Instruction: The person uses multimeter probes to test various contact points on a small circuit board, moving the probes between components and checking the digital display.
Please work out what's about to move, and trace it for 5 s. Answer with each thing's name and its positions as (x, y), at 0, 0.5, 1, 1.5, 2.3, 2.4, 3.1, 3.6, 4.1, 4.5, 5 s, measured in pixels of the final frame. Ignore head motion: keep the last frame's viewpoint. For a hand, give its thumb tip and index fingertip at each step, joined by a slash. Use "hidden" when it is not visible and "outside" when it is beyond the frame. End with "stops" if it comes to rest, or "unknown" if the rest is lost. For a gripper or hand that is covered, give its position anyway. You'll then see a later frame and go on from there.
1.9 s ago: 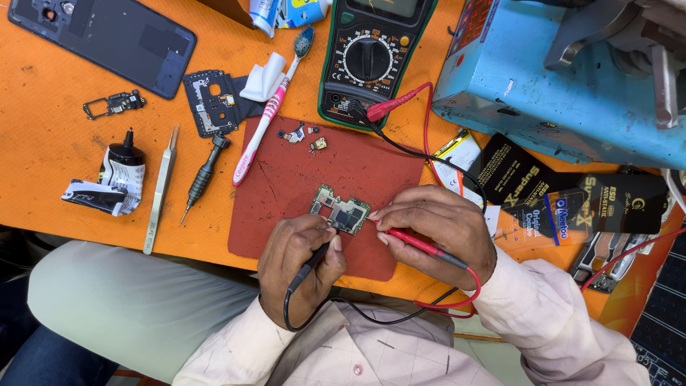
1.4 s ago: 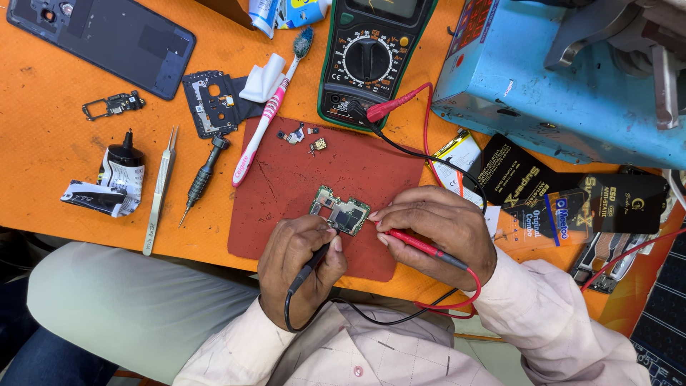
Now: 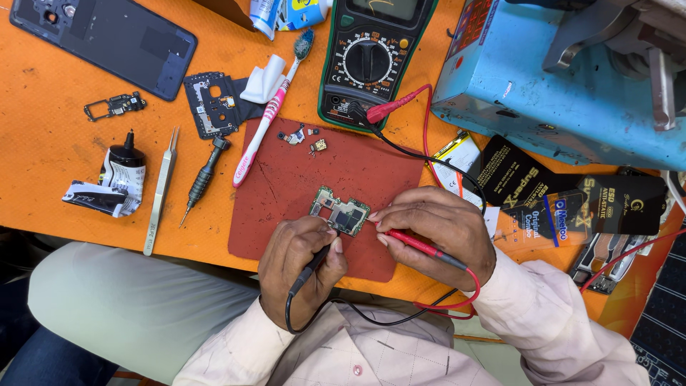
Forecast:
black multimeter probe: (310, 268) (310, 268) (311, 269) (302, 266) (315, 254) stops
left hand: (338, 240)/(323, 235) (339, 241)/(324, 235) (339, 240)/(325, 234) (335, 239)/(322, 236) (345, 231)/(334, 227) stops

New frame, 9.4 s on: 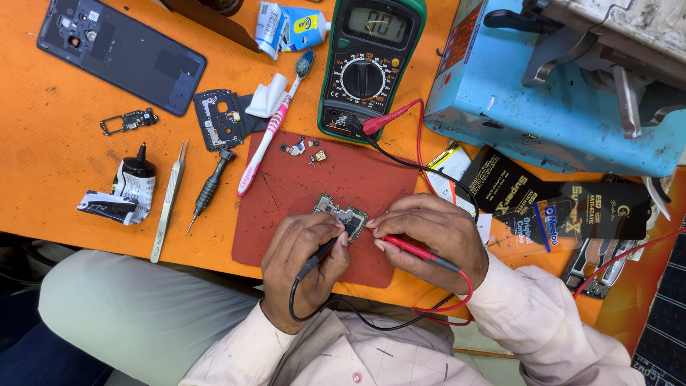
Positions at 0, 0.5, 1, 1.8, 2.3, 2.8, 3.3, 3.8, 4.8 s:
black multimeter probe: (316, 258) (315, 258) (316, 258) (316, 260) (314, 258) (315, 257) (316, 256) (308, 252) outside
left hand: (345, 234)/(335, 230) (344, 235)/(334, 230) (345, 235)/(335, 230) (346, 235)/(336, 230) (344, 234)/(332, 231) (344, 232)/(331, 229) (345, 231)/(333, 228) (341, 235)/(331, 230) (124, 361)/(93, 383)

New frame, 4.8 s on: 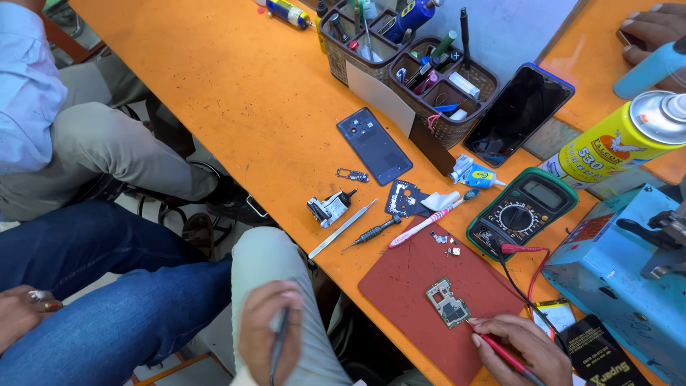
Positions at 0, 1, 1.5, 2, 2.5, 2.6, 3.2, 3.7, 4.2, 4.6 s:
black multimeter probe: (280, 335) (416, 306) (415, 295) (437, 324) (437, 326) stops
red multimeter probe: (508, 358) (514, 363) (536, 362) (527, 368) (525, 365) stops
left hand: (301, 296)/(290, 294) (448, 306)/(443, 292) (447, 301)/(441, 287) (466, 318)/(464, 305) (462, 319)/(461, 309) (463, 321)/(461, 310) stops
right hand: (478, 338)/(480, 327) (481, 343)/(484, 330) (504, 342)/(507, 329) (496, 347)/(498, 333) (493, 344)/(496, 331) stops

